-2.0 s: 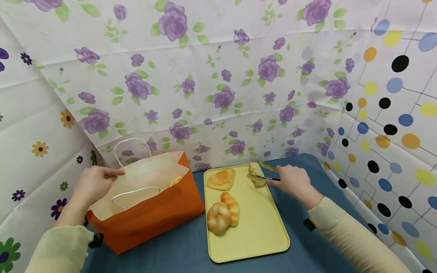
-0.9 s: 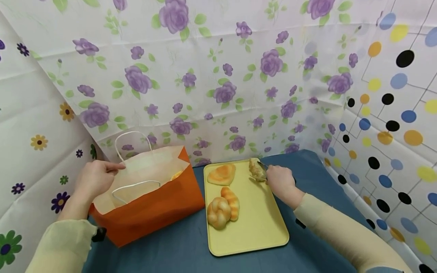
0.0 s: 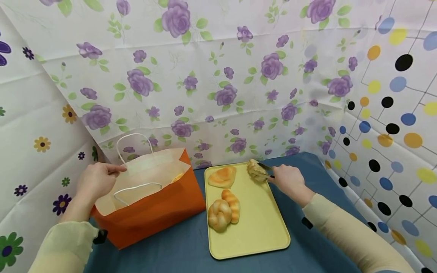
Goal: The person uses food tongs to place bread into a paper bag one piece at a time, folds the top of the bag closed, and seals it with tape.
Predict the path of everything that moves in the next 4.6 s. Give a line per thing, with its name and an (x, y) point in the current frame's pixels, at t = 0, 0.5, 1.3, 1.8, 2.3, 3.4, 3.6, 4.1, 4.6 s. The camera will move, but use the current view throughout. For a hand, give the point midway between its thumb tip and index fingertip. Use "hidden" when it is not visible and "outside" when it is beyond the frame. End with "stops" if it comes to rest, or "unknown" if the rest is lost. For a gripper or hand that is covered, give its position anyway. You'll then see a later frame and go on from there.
metal food tongs: (266, 173) (268, 174) (267, 173) (264, 169) (260, 167) (248, 152) (244, 150) (237, 153) (235, 156)
pale twisted bread: (257, 171) (257, 173) (257, 171) (252, 164) (246, 162) (226, 146) (221, 145) (214, 148) (211, 151)
right hand: (269, 180) (270, 181) (270, 180) (265, 172) (261, 170) (250, 155) (247, 153) (241, 155) (238, 157)

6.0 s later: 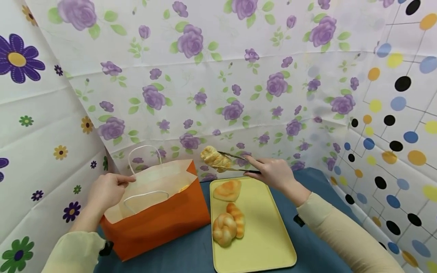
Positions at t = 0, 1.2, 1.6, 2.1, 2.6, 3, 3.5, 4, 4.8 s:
metal food tongs: (239, 164) (198, 168) (197, 171) (195, 174) (193, 175) (193, 174) (196, 175) (204, 174) (227, 168)
pale twisted bread: (216, 159) (170, 169) (171, 171) (171, 174) (168, 179) (180, 191) stops
right hand: (242, 166) (204, 169) (204, 172) (202, 174) (201, 174) (201, 173) (203, 174) (209, 174) (230, 170)

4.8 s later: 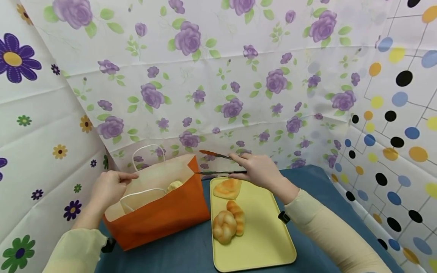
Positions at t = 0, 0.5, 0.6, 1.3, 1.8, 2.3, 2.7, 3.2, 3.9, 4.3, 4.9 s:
metal food tongs: (224, 165) (242, 171) (244, 175) (253, 199) (247, 216) (244, 218) (243, 220) (242, 218) (245, 225) stops
round knotted bun: (224, 227) (224, 227) (224, 227) (224, 227) (224, 227) (224, 227) (224, 227) (224, 231) (225, 234) stops
right hand: (227, 167) (242, 174) (245, 177) (252, 202) (246, 216) (244, 218) (245, 221) (246, 219) (245, 222) stops

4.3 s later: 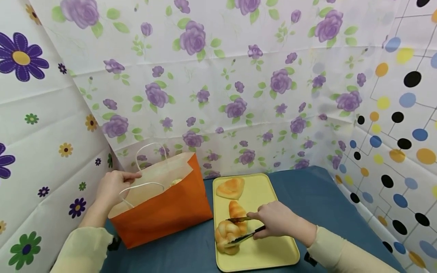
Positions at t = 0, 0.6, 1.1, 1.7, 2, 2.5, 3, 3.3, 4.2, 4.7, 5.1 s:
metal food tongs: (247, 227) (246, 226) (248, 221) (247, 232) (247, 233) (245, 233) (247, 228) (246, 226) (251, 222) (250, 217) (250, 202)
round knotted bun: (227, 237) (229, 238) (229, 242) (229, 242) (229, 242) (228, 243) (228, 237) (228, 235) (229, 235) (229, 231) (227, 214)
right hand: (248, 226) (249, 224) (251, 220) (249, 229) (249, 230) (249, 229) (250, 225) (251, 224) (254, 220) (255, 217) (256, 203)

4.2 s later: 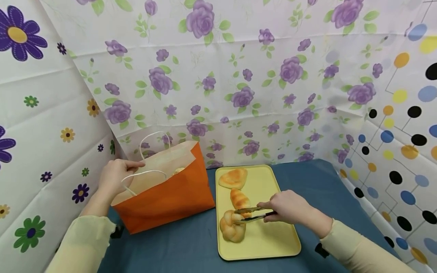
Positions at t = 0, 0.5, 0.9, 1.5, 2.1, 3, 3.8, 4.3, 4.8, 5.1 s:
metal food tongs: (254, 214) (254, 209) (254, 195) (254, 167) (233, 145) (198, 149) (183, 160) (185, 159) (190, 156) (196, 153)
round knotted bun: (232, 226) (232, 222) (231, 206) (228, 175) (205, 154) (171, 160) (162, 174) (152, 186) stops
right hand: (257, 212) (259, 209) (260, 196) (261, 169) (241, 148) (205, 151) (189, 160) (192, 159) (196, 157) (202, 156)

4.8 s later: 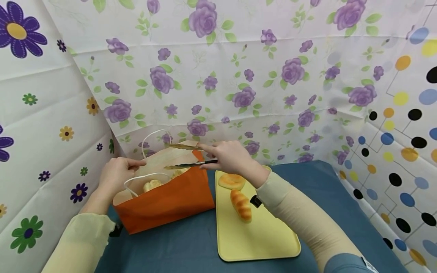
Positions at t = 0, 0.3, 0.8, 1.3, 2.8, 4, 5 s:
metal food tongs: (191, 156) (197, 153) (223, 156) (237, 167) (254, 207) (255, 206) (256, 192)
orange striped bread roll: (241, 206) (241, 206) (241, 206) (241, 206) (241, 206) (239, 204) (237, 187)
right hand: (197, 157) (203, 156) (226, 160) (241, 170) (256, 210) (256, 209) (258, 194)

